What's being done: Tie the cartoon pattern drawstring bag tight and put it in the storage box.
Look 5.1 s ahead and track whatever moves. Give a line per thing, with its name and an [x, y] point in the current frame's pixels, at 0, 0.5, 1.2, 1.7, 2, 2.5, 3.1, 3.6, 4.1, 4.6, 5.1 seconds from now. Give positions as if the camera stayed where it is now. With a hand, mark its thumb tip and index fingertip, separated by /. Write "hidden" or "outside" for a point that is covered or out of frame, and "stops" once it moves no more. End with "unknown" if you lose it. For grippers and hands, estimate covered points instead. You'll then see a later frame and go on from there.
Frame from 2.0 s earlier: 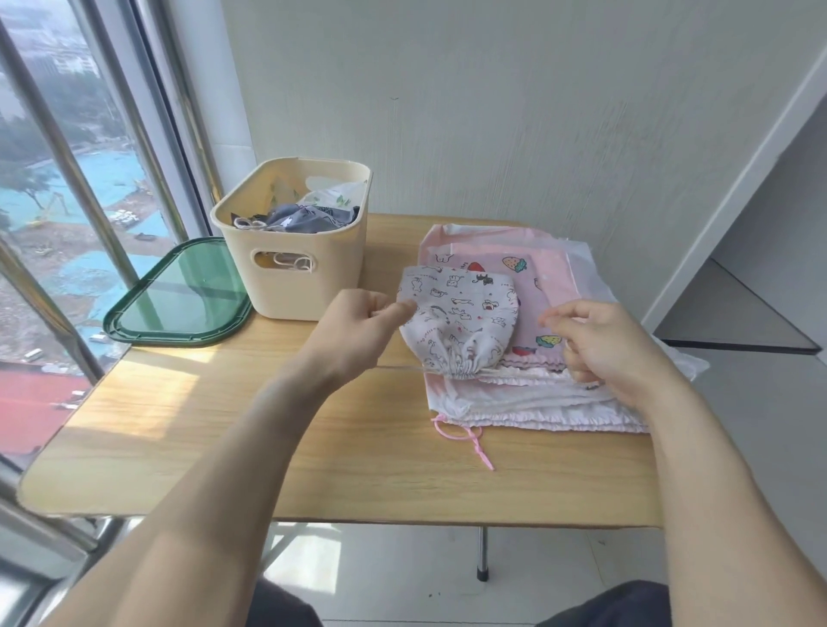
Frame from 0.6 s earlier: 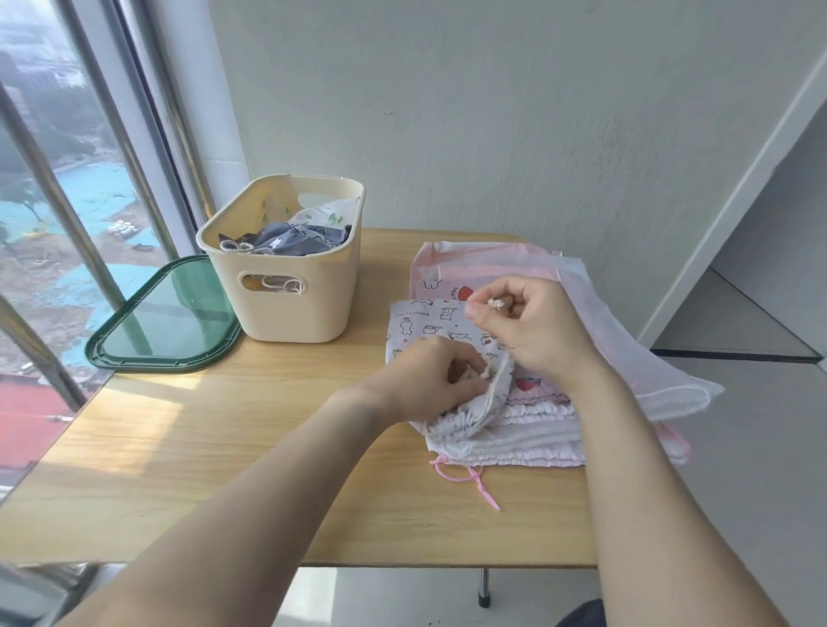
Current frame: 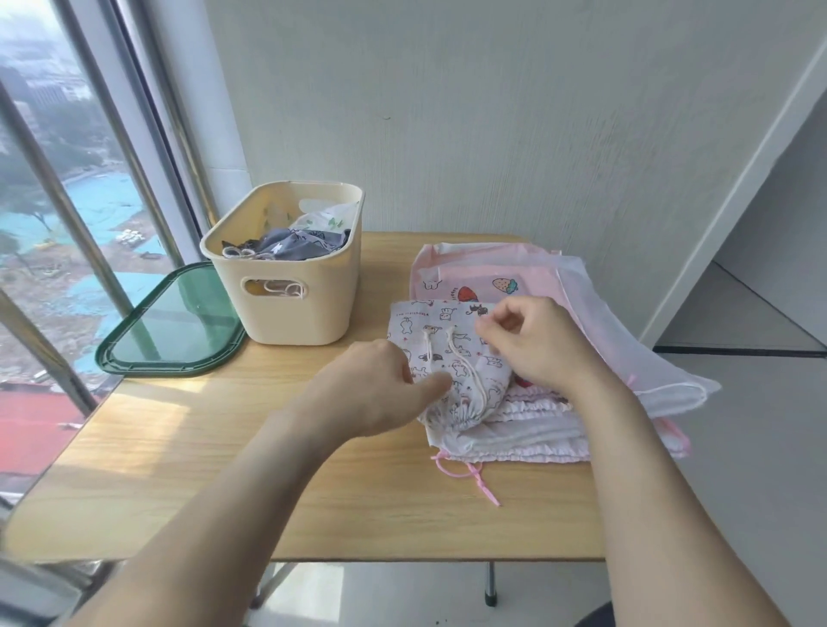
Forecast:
white cartoon-print drawstring bag: [448, 358] [463, 351] [453, 356] [449, 355] [450, 348] [460, 355] [451, 355] [450, 352] [447, 353] stops
left hand: [446, 370]/[392, 400] [434, 330]/[420, 355] [426, 333]/[419, 357] [463, 357]/[473, 355] [479, 363]/[480, 366] [436, 327]/[444, 323] [472, 380]/[467, 348] [459, 376]/[452, 394] [438, 365]/[452, 379] [446, 369]/[438, 392] [456, 375]/[441, 394]
right hand: [474, 318]/[482, 334] [470, 374]/[481, 387] [474, 340]/[479, 349] [463, 371]/[457, 380] [465, 339]/[457, 372] [458, 350]/[461, 385] [462, 348]/[461, 371] [456, 376]/[463, 331] [431, 384]/[450, 380] [532, 335]/[537, 348] [483, 382]/[455, 369]

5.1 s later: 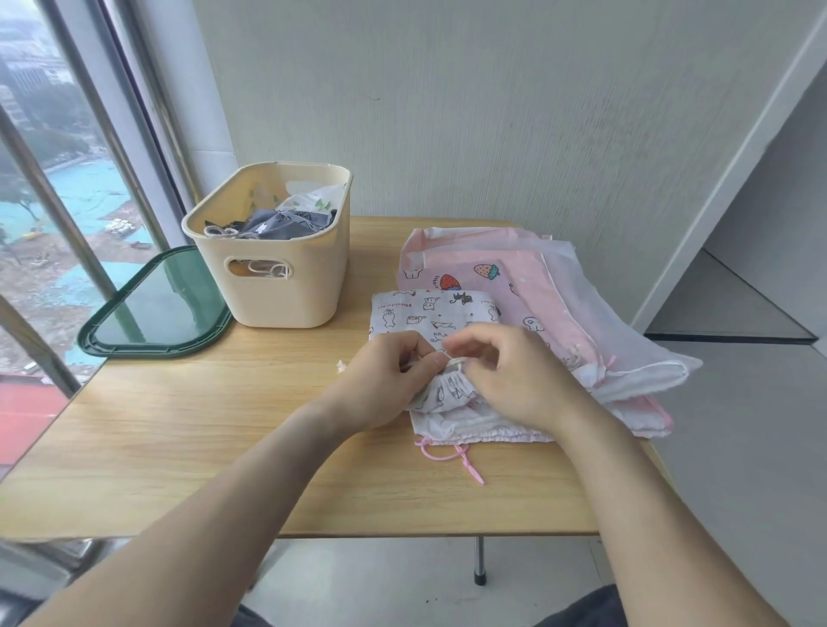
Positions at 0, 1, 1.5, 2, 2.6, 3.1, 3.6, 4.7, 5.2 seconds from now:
left hand: [443, 356]/[428, 375] [430, 334]/[417, 353] [432, 312]/[418, 355] [447, 345]/[450, 363] [450, 358]/[453, 389] [433, 355]/[421, 368] [427, 359]/[419, 377] [430, 351]/[419, 353] [441, 341]/[434, 345]
right hand: [470, 362]/[442, 350] [466, 354]/[476, 359] [444, 359]/[469, 384] [463, 360]/[501, 388] [453, 355]/[466, 356] [431, 369]/[445, 365] [430, 374]/[444, 379] [433, 371]/[435, 371] [434, 352]/[453, 367]

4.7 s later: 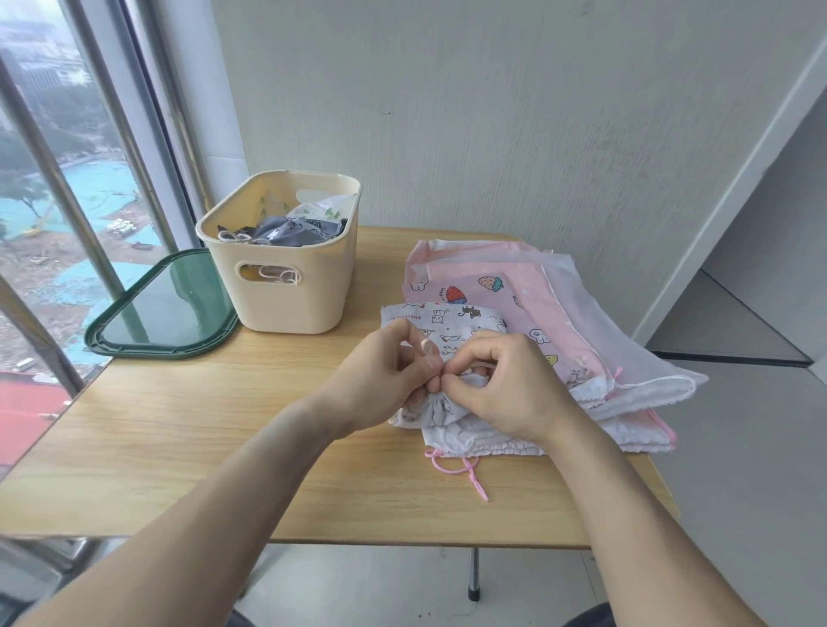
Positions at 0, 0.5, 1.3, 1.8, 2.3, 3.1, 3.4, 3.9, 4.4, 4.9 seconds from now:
white cartoon-print drawstring bag: [443, 352] [444, 349] [443, 350] [452, 359] [452, 362] [458, 366] [453, 356] [435, 374] [429, 389] [380, 201]
left hand: [435, 361]/[424, 362] [446, 351]/[439, 354] [436, 336]/[428, 354] [439, 353]/[425, 371] [445, 360]/[428, 377] [462, 372]/[441, 383] [468, 395]/[425, 404] [418, 331]/[405, 337] [409, 366]/[417, 293] [353, 164]/[342, 182]
right hand: [437, 381]/[439, 380] [438, 362]/[457, 377] [430, 369]/[444, 363] [441, 420]/[477, 440] [464, 416]/[492, 434] [456, 471]/[482, 502] [506, 357]/[497, 389] [479, 364]/[483, 344] [480, 361]/[475, 337] [499, 270]/[534, 229]

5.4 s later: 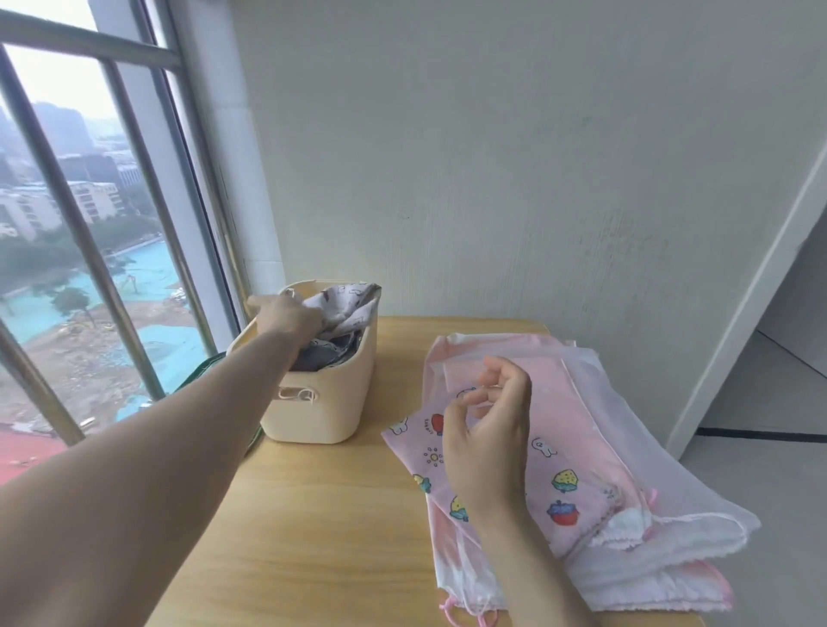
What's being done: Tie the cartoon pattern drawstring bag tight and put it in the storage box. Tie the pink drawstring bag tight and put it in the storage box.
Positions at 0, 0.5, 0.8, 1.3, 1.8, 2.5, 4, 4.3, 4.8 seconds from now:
white cartoon-print drawstring bag: [339, 310] [342, 310] [336, 326] [321, 329] stops
pink strawberry-print drawstring bag: [510, 472] [510, 472] [497, 469] [483, 470] [485, 479] [455, 473] [447, 495] [449, 502] [447, 494]
left hand: [315, 313]/[275, 309] [349, 332]/[367, 315] [350, 360]/[344, 357] [416, 319]/[434, 311] [556, 569]/[524, 529] [418, 464]/[397, 485] [425, 459]/[379, 483] [390, 406]/[370, 456] [487, 493]/[452, 485]
right hand: [466, 404]/[480, 366] [451, 404]/[459, 371] [448, 457]/[454, 429] [483, 449]/[476, 429] [524, 471]/[520, 482] [519, 476]/[525, 460] [573, 466]/[570, 455] [564, 495]/[548, 490] [542, 449]/[526, 446]

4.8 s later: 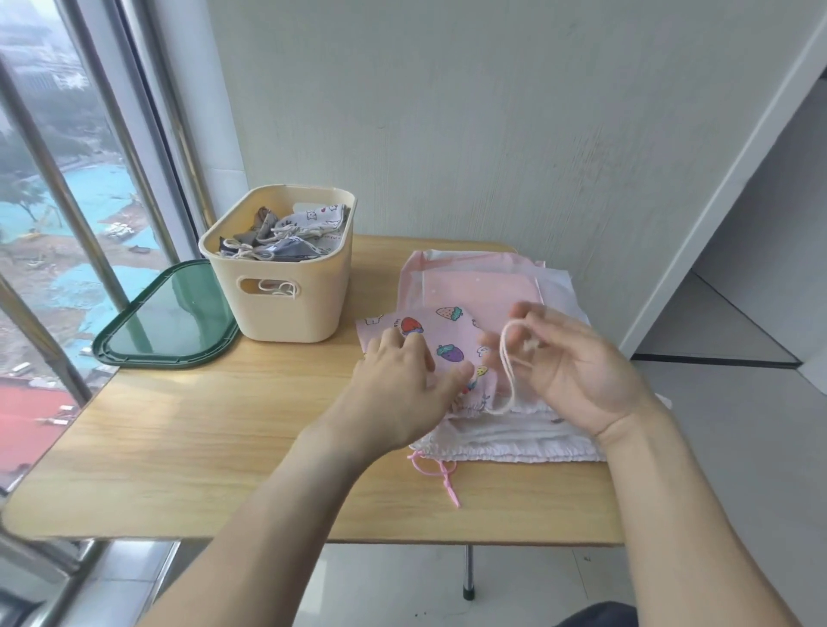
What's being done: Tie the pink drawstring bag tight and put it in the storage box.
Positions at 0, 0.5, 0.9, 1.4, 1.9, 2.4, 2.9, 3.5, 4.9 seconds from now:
pink strawberry-print drawstring bag: [437, 354] [433, 352] [435, 354] [425, 356] [446, 369] [448, 376] [444, 373] [434, 366] [430, 365]
left hand: [467, 367]/[433, 368] [457, 413]/[442, 386] [471, 405]/[450, 404] [454, 416]/[458, 418] [439, 356]/[438, 356] [441, 343]/[428, 348] [454, 335]/[427, 322] [465, 360]/[463, 359] [455, 370]/[440, 379]
right hand: [520, 323]/[507, 319] [463, 325]/[459, 312] [478, 391]/[515, 422] [447, 355]/[449, 373] [464, 377]/[494, 403] [465, 404]/[441, 407] [442, 374]/[453, 399] [456, 363]/[443, 371] [451, 333]/[428, 340]

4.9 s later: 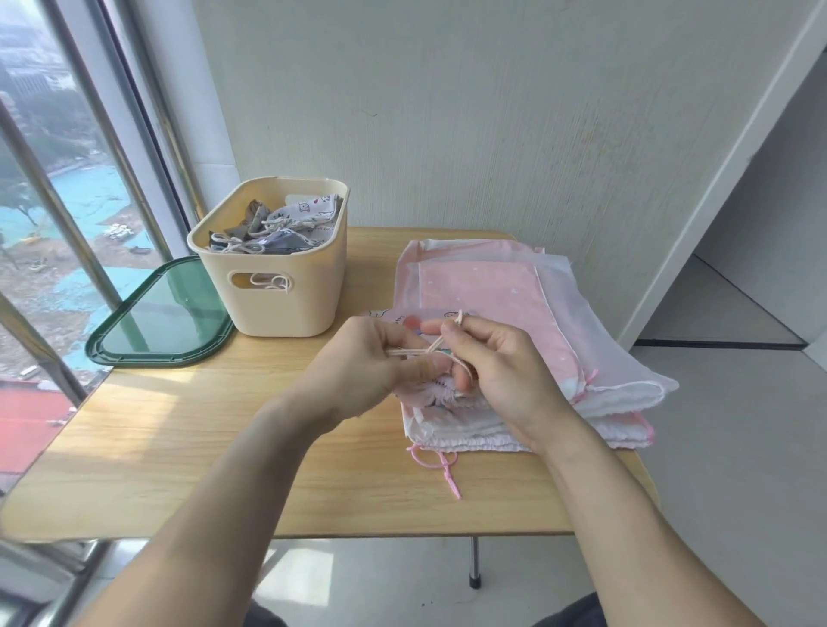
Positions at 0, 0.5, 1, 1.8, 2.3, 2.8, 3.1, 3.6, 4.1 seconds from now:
left hand: [452, 359]/[437, 370] [428, 353]/[434, 369] [417, 358]/[392, 358] [415, 338]/[414, 358] [425, 342]/[421, 363] [395, 335]/[387, 355] [433, 379]/[428, 373] [427, 362]/[420, 368] [403, 327]/[392, 370]
right hand: [447, 322]/[424, 330] [435, 346]/[436, 322] [424, 363]/[476, 344] [525, 317]/[526, 333] [434, 378]/[440, 369] [480, 363]/[473, 368] [465, 358]/[451, 360] [461, 362]/[469, 377] [463, 365]/[478, 389]

